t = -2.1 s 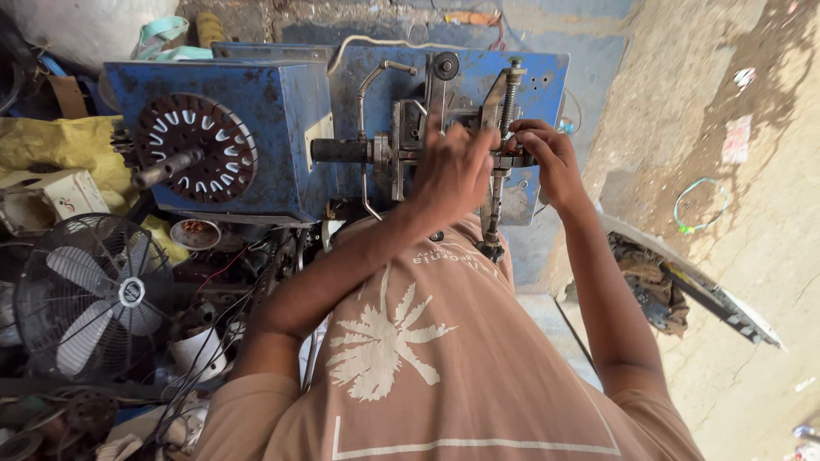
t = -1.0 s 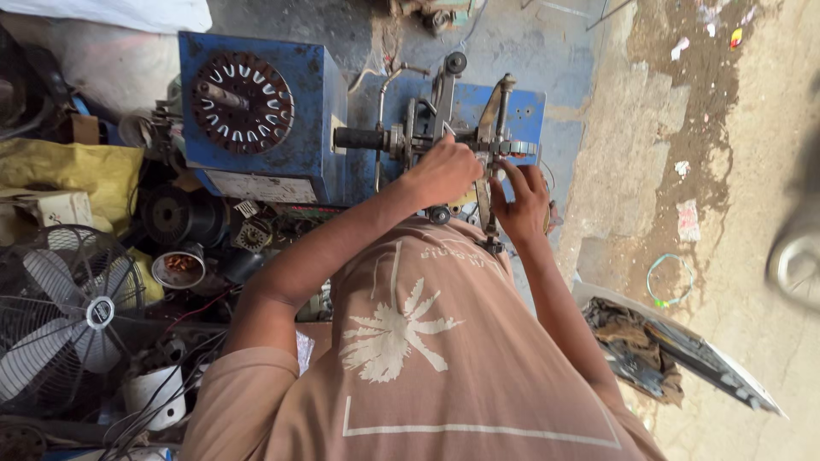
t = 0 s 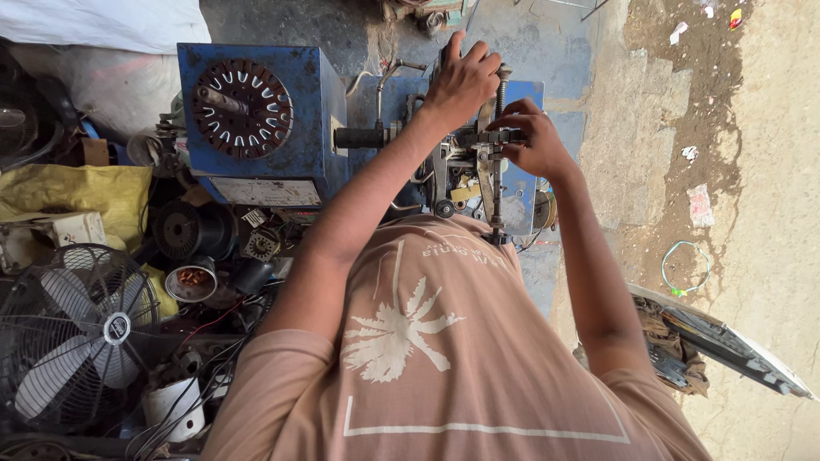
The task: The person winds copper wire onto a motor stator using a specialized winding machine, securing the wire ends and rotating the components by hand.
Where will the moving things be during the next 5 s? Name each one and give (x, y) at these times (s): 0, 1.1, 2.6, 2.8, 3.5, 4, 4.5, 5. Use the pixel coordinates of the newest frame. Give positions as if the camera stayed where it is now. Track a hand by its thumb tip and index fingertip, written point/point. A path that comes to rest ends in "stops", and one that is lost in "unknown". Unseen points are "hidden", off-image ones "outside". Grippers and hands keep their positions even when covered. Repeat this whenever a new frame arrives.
round motor stator with copper windings: (502, 137) (506, 142) (476, 143) (475, 143) (485, 131) (481, 134) stops
left hand: (487, 85)/(480, 90) (478, 70)/(474, 77) (497, 74)/(479, 74) (494, 78)/(479, 78) (330, 136)/(309, 113) (174, 158)/(182, 144) (187, 207)/(145, 231) (364, 211)/(362, 212)
right hand: (503, 150)/(488, 126) (506, 149)/(510, 139) (488, 137)/(478, 134) (488, 136)/(479, 134) (514, 85)/(488, 103) (506, 88)/(480, 111) (499, 90)/(478, 108) (479, 99)/(472, 100)

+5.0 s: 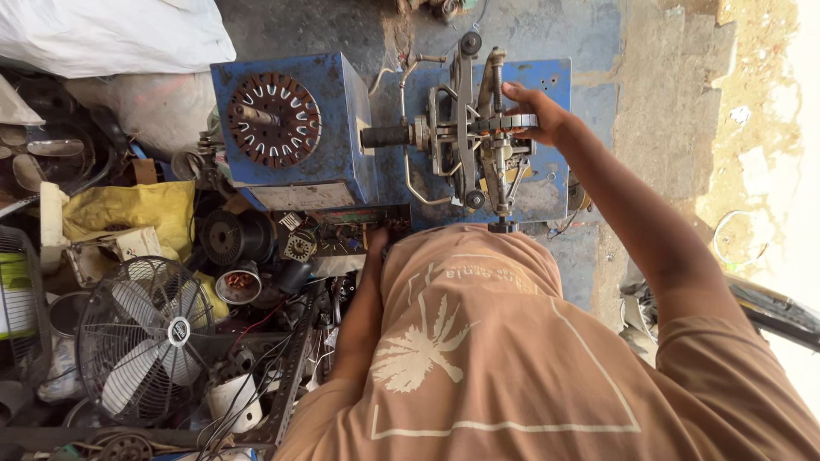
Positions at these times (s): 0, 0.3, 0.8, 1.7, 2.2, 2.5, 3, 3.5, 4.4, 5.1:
left hand: (394, 206)/(391, 207) (363, 203)/(369, 203) (207, 164)/(216, 151) (232, 147)/(244, 139) (224, 145)/(239, 143) (224, 144)/(235, 139) (225, 148)/(237, 142) (223, 148)/(234, 142) (221, 148)/(230, 140) (220, 148)/(229, 138)
right hand: (505, 83)/(497, 84) (501, 86)/(500, 82) (502, 86)/(498, 80) (501, 89)/(500, 84) (517, 74)/(497, 84) (531, 64)/(496, 83) (527, 64)/(501, 83) (530, 64)/(500, 85) (548, 58)/(504, 62) (532, 72)/(518, 83)

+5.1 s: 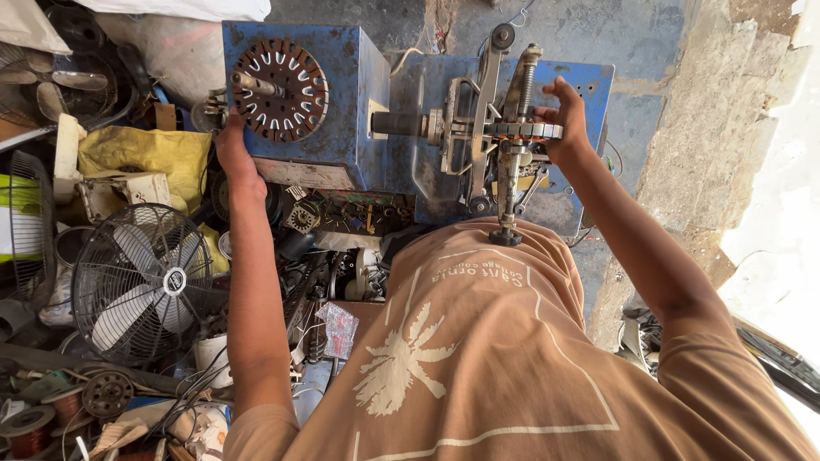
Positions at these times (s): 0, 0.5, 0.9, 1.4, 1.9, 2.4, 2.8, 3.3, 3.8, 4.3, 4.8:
left hand: (234, 115)/(245, 106) (234, 111)/(249, 109) (236, 116)/(247, 107) (230, 115)/(235, 104) (230, 116)/(242, 107) (232, 116)/(240, 107) (236, 122)/(246, 115) (238, 119)/(251, 132) stops
right hand: (561, 80)/(547, 90) (561, 77)/(527, 92) (536, 95)/(526, 97) (537, 88)/(527, 86) (536, 87)/(525, 83) (534, 90)/(521, 85) (538, 92)/(528, 94) (540, 98)/(530, 92) stops

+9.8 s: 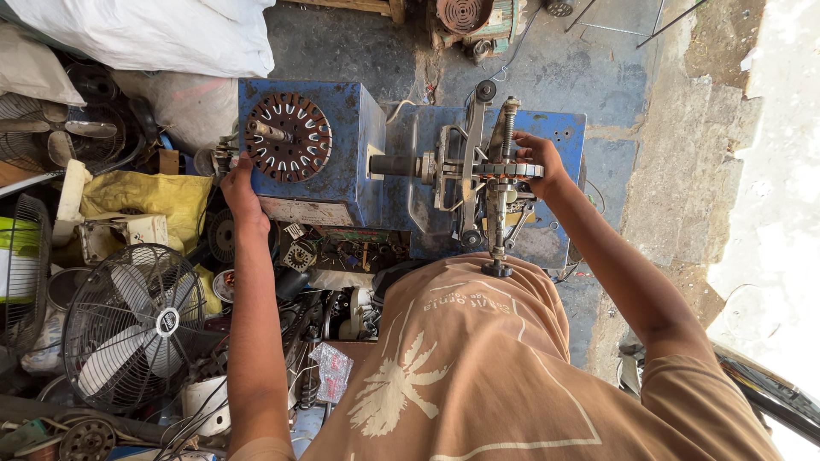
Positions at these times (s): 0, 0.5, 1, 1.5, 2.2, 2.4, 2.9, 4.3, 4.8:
round motor stator with copper windings: (510, 170) (511, 170) (511, 169) (509, 168) (507, 166) (517, 175) (514, 161) (525, 160) (526, 157)
left hand: (244, 156)/(253, 175) (243, 156)/(255, 169) (243, 156)/(255, 165) (239, 156)/(245, 185) (483, 223)/(485, 206) (555, 182)/(563, 155) (516, 157)/(530, 137) (486, 200)/(491, 199) (487, 185)/(499, 177)
right hand: (521, 140)/(512, 134) (521, 141)/(512, 134) (520, 139)/(512, 133) (522, 164)/(545, 147) (497, 174)/(516, 159) (511, 175)/(523, 168) (531, 183)/(552, 162) (527, 181)/(531, 170) (521, 181)/(524, 170)

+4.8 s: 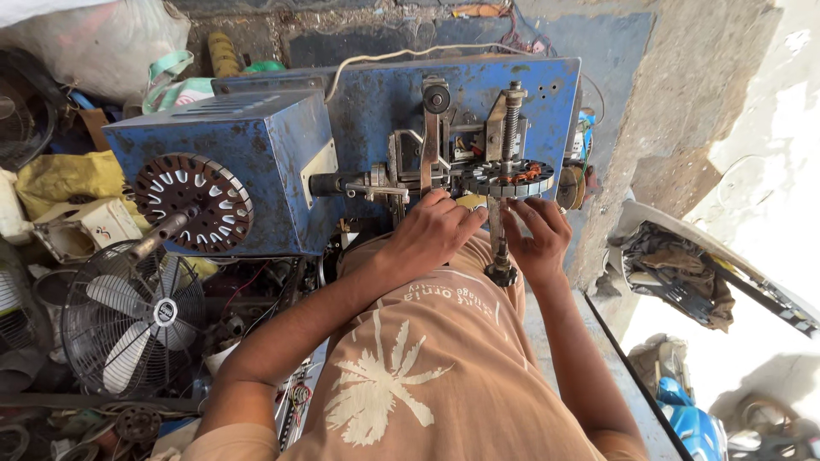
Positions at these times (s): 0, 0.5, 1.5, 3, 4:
round motor stator with copper windings: (514, 178) (520, 172) (523, 188) (511, 193) (531, 164)
left hand: (466, 225)/(481, 211) (493, 212)/(502, 163) (491, 198)/(478, 197) (480, 230)/(487, 220) (529, 150)/(519, 144)
right hand: (508, 208)/(511, 200) (506, 202)/(506, 196) (501, 212)/(507, 202) (518, 181)/(526, 166) (522, 182)/(521, 180)

